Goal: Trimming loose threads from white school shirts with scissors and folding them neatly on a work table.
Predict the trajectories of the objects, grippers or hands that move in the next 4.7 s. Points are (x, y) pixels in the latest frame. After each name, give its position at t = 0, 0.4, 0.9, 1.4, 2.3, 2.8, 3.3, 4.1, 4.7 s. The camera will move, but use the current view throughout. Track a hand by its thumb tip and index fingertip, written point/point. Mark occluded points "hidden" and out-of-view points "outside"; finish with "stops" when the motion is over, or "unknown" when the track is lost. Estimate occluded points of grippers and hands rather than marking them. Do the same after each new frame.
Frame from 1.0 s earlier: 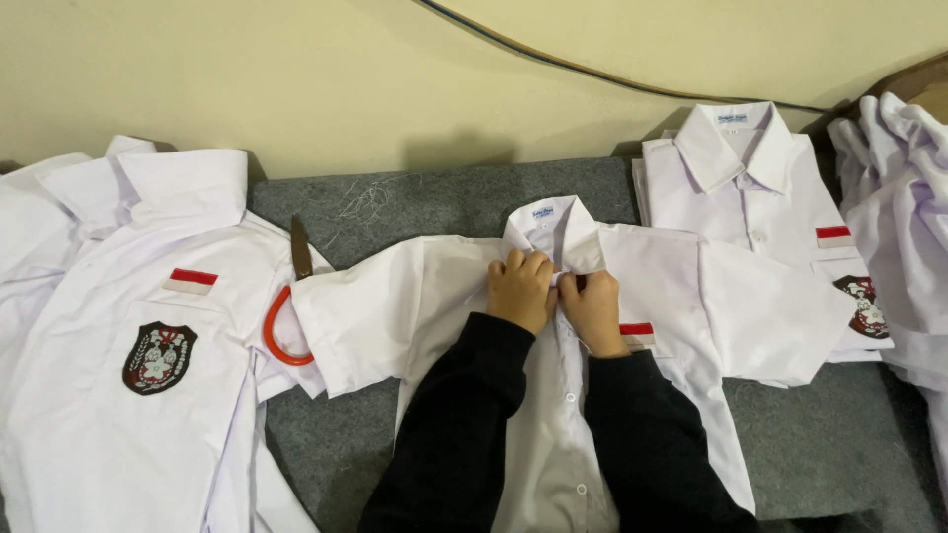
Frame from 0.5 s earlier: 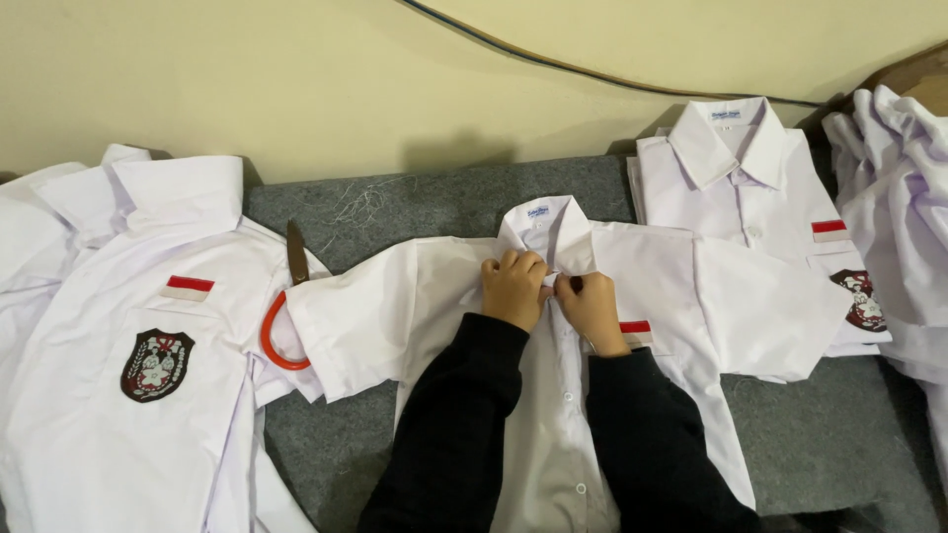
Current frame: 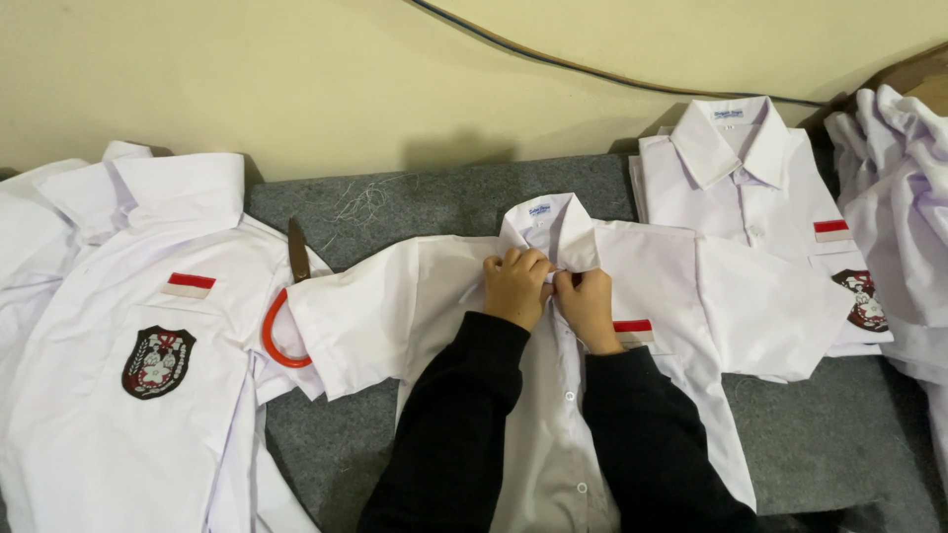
left hand: (552, 287)/(548, 272) (550, 289)/(546, 267) (558, 285)/(553, 271) (544, 277)/(543, 272) (539, 263)/(540, 267) (543, 276)/(537, 272) (538, 275)/(537, 264) (540, 278)/(536, 270) (535, 282)/(534, 273)
right hand: (562, 275)/(564, 283) (564, 274)/(563, 277) (555, 272)/(561, 264) (553, 274)/(557, 264) (548, 273)/(554, 263) (554, 273)/(560, 268) (545, 274)/(554, 267) (553, 274)/(559, 263) (546, 279)/(563, 271)

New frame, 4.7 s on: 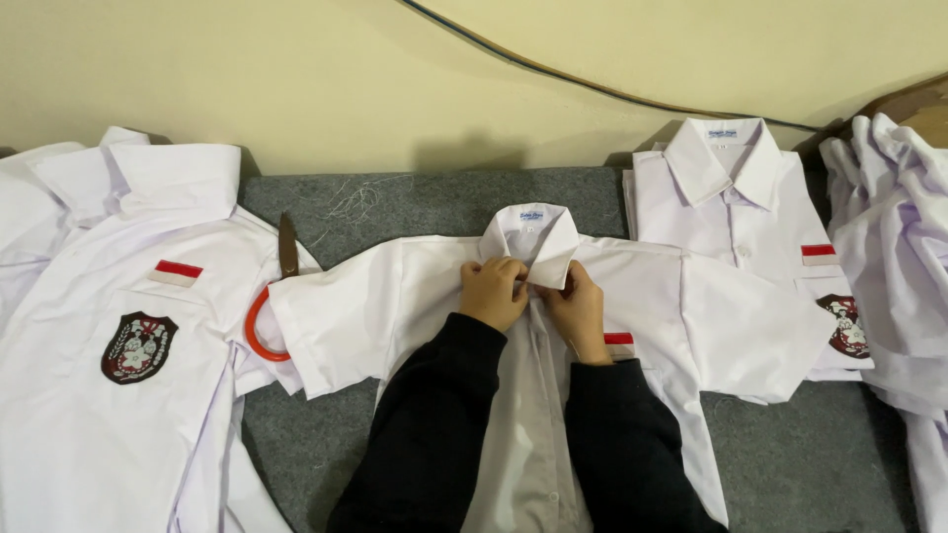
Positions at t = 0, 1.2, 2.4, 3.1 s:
white short-sleeved school shirt: (539, 370) (540, 374) (535, 398) (533, 377)
left hand: (525, 288)/(524, 279) (528, 271)/(514, 254) (369, 277)/(348, 266) (359, 272)/(336, 266)
right hand: (536, 285)/(553, 278) (559, 275)/(551, 251) (502, 235)/(513, 241) (500, 206)/(503, 216)

